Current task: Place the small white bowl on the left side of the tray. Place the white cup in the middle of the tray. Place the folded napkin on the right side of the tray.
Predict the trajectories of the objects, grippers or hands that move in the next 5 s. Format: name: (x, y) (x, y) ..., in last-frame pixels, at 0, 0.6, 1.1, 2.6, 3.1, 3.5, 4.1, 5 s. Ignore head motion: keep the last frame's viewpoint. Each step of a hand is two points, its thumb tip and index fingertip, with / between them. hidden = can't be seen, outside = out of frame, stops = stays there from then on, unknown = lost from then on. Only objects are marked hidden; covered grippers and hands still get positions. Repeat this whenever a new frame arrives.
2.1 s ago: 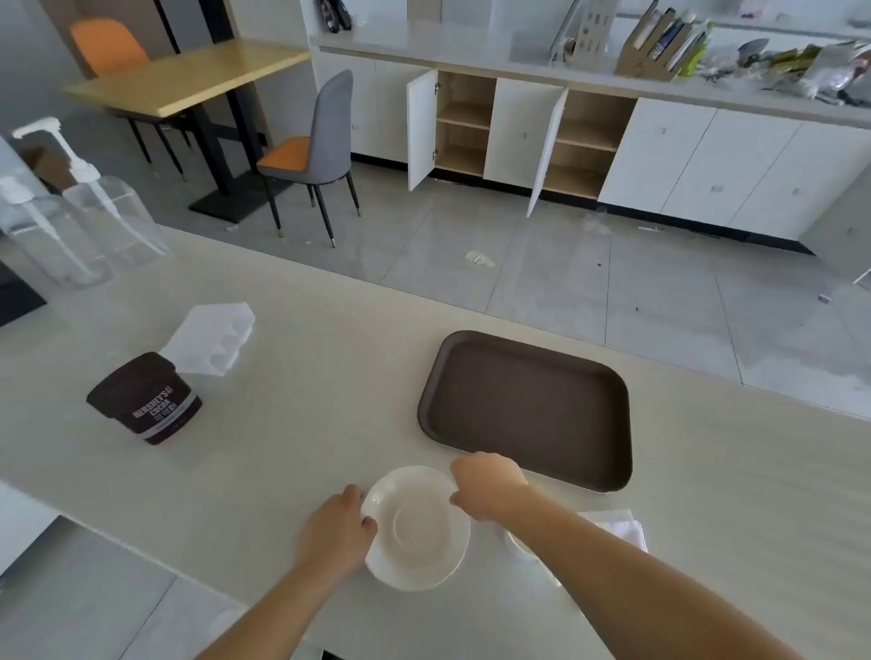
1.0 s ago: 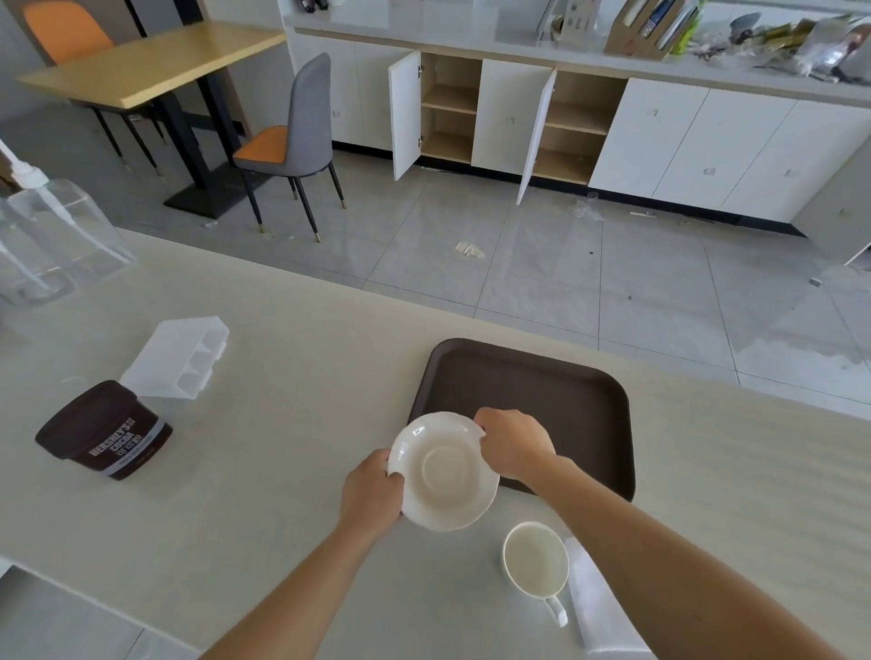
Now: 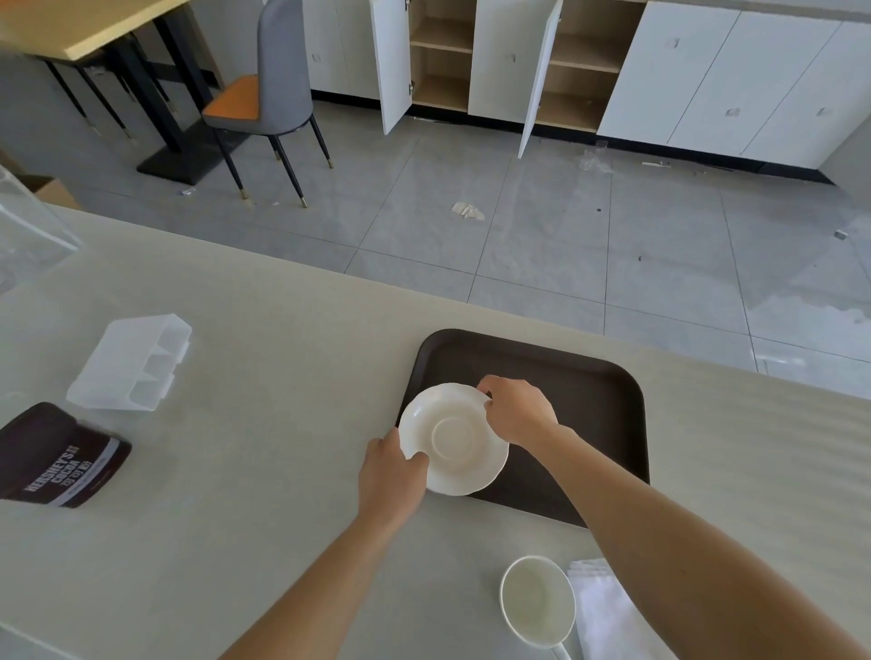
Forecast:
white cup with handle: (538, 603) (538, 603) (538, 603) (555, 518) (543, 464) (543, 456) stops
folded white napkin: (612, 618) (612, 618) (612, 618) (612, 618) (612, 618) (612, 618) (612, 618) (627, 629)
left hand: (414, 459)/(413, 452) (418, 461)/(420, 448) (379, 488)/(369, 454) stops
right hand: (498, 403)/(480, 395) (491, 389)/(485, 386) (532, 459)/(528, 447) (585, 555)/(586, 545) (577, 480)/(576, 472) (578, 468)/(576, 455) (595, 465)/(594, 444) (631, 608)/(663, 589)

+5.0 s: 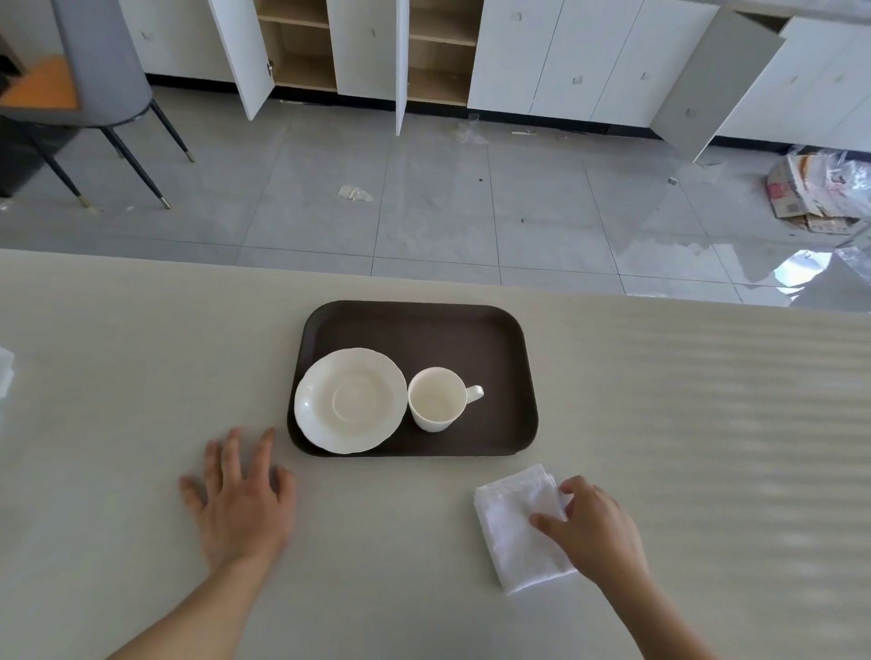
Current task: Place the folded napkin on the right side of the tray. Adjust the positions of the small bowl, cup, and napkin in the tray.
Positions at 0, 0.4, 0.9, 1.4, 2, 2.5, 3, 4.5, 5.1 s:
small white bowl: (351, 400) (351, 400) (351, 400) (351, 400) (351, 400) (351, 400) (351, 400) (358, 353) (354, 339)
folded white napkin: (525, 528) (520, 528) (557, 419) (521, 397) (517, 403) (512, 415) stops
right hand: (534, 513)/(559, 490) (531, 513)/(557, 522) (568, 416)/(585, 416) (527, 397)/(552, 385) (535, 408)/(562, 379) (465, 344)/(470, 327) (388, 346)/(396, 337) (405, 324)/(399, 329) (406, 330)/(402, 328)

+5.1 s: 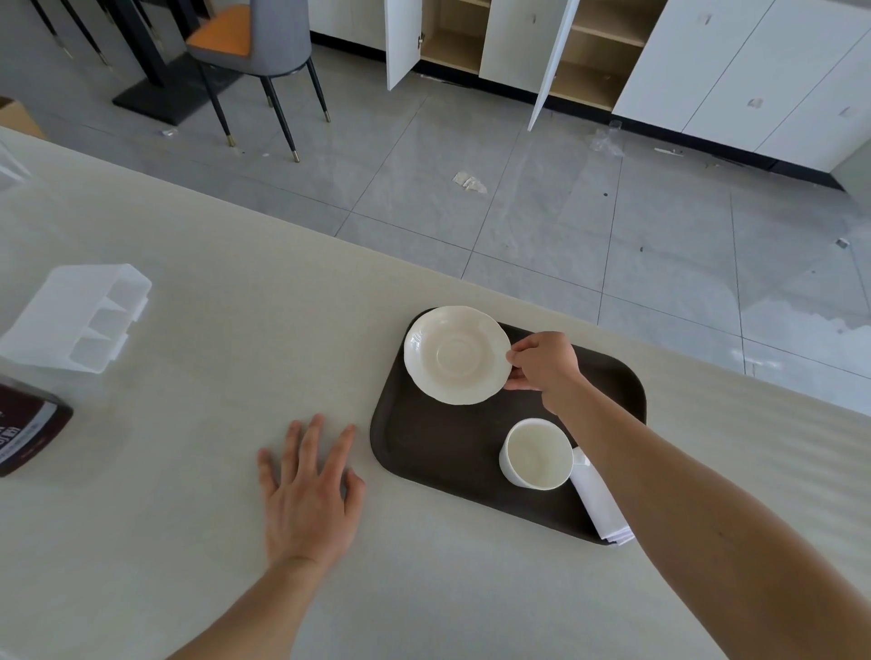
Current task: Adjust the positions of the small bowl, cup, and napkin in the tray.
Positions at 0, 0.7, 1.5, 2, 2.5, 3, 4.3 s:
white cup with handle: (536, 456) (536, 456) (536, 456) (536, 456) (536, 456) (537, 454) (542, 374)
right hand: (513, 359)/(509, 357) (504, 367)/(503, 357) (499, 375)/(497, 365) (494, 377)/(492, 368) (592, 396)/(559, 389) (573, 457)/(573, 461) (545, 400)/(548, 421)

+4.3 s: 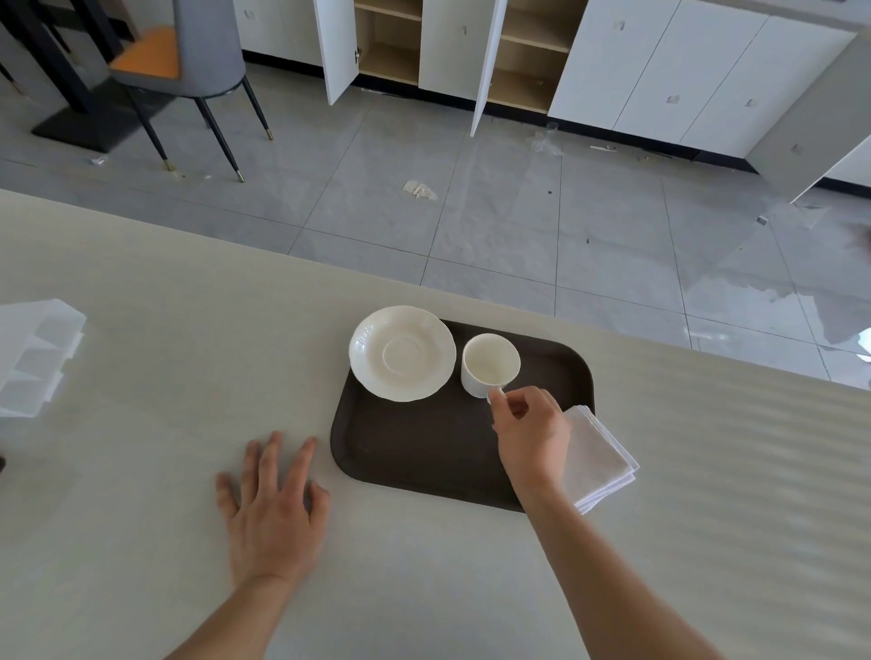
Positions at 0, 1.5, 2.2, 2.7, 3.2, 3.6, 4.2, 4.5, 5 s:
folded white napkin: (589, 459) (589, 459) (589, 459) (589, 459) (592, 470) (571, 444) (559, 436) (565, 427) (569, 403)
left hand: (307, 489)/(306, 447) (306, 490)/(305, 447) (307, 490)/(305, 448) (331, 481)/(322, 453) (570, 516)/(556, 481) (533, 476)/(534, 460) (502, 474)/(511, 466) (504, 471)/(516, 468) (509, 442)/(522, 445)
right hand: (496, 389)/(500, 409) (482, 383)/(486, 404) (482, 389)/(495, 400) (607, 433)/(616, 418) (621, 465)/(620, 458) (587, 450)/(593, 453) (565, 473)/(572, 450) (569, 466)/(577, 452) (570, 445)/(578, 436)

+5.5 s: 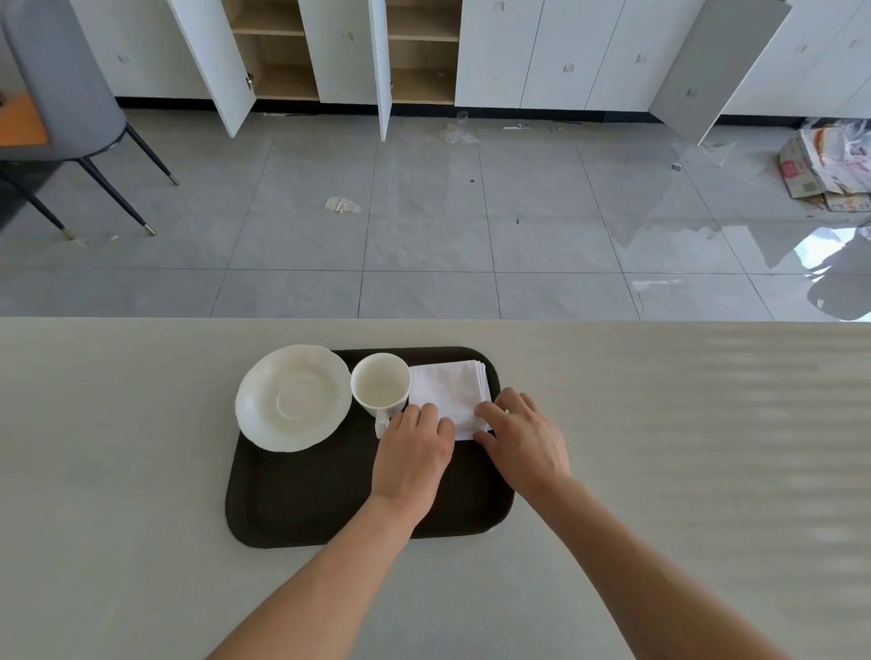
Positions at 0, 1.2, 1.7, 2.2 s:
left hand: (422, 460)/(432, 451) (468, 461)/(453, 405) (473, 464)/(455, 403) (459, 461)/(455, 405)
right hand: (480, 431)/(485, 420) (467, 408)/(474, 366) (466, 408)/(472, 366) (473, 404)/(480, 370)

